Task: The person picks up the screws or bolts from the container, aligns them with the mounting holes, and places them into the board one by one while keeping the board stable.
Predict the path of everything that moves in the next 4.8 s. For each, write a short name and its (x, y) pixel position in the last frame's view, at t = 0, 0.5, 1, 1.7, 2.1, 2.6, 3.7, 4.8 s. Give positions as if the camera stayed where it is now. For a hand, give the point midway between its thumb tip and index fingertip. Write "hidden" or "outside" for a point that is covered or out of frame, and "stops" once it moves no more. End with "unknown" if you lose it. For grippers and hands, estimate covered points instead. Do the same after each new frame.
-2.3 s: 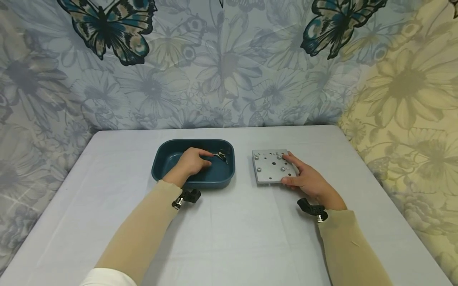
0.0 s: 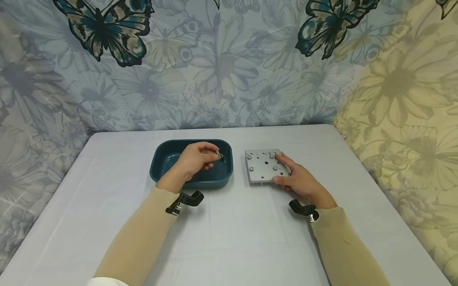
small silver screw: (218, 153) (238, 158) (261, 172) (261, 172) (260, 174) stops
left hand: (225, 154) (245, 160) (267, 173) (268, 173) (267, 173) (268, 175) (217, 131) (212, 157)

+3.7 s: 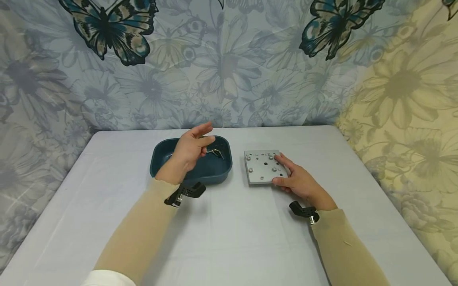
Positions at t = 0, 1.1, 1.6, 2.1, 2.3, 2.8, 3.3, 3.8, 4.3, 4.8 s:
small silver screw: hidden hidden hidden hidden hidden hidden hidden (213, 174) (214, 162) (221, 155)
left hand: (220, 130) (214, 157) (218, 161) (225, 168) (227, 172) (225, 176) (222, 177) (221, 176) (220, 163) (229, 153)

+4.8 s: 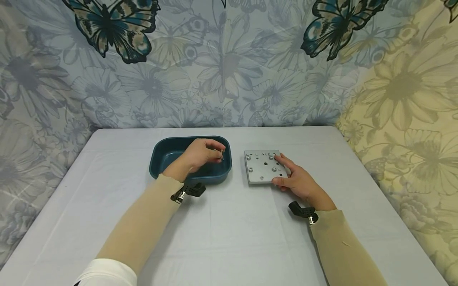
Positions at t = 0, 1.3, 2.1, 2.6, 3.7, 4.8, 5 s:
small silver screw: (222, 154) (247, 144) (250, 149) (250, 151) stops
left hand: (229, 152) (255, 142) (258, 147) (258, 150) (229, 132) (222, 157) (223, 158)

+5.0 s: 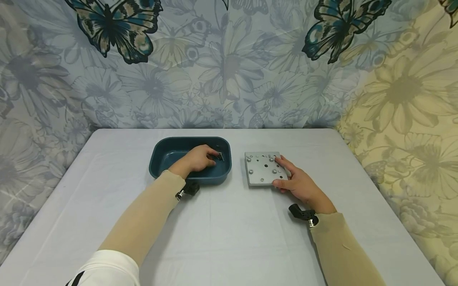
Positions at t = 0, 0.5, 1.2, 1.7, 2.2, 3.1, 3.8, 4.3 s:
small silver screw: hidden (216, 160) (216, 160) (214, 152) (214, 149) (239, 149) (254, 151) (257, 153)
left hand: (223, 159) (223, 163) (222, 160) (221, 153) (221, 149) (246, 146) (261, 149) (265, 151)

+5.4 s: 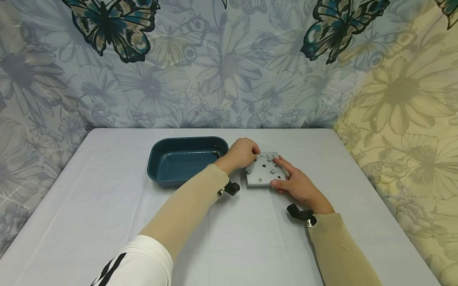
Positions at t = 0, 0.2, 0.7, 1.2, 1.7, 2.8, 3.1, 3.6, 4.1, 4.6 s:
left hand: (263, 155) (263, 155) (263, 156) (265, 150) (227, 129) (225, 160) (224, 157) (228, 161) (229, 165) (231, 165)

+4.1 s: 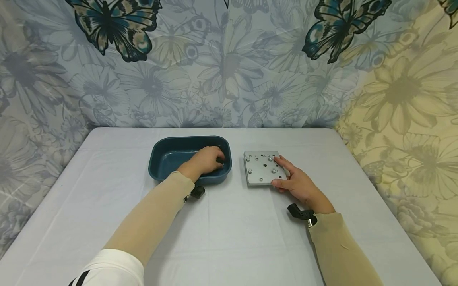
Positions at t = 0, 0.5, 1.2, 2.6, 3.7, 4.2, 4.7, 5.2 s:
small silver screw: (223, 162) (224, 162) (221, 149) (248, 144) (261, 150) (262, 152) stops
left hand: (230, 164) (232, 164) (230, 150) (256, 143) (269, 147) stops

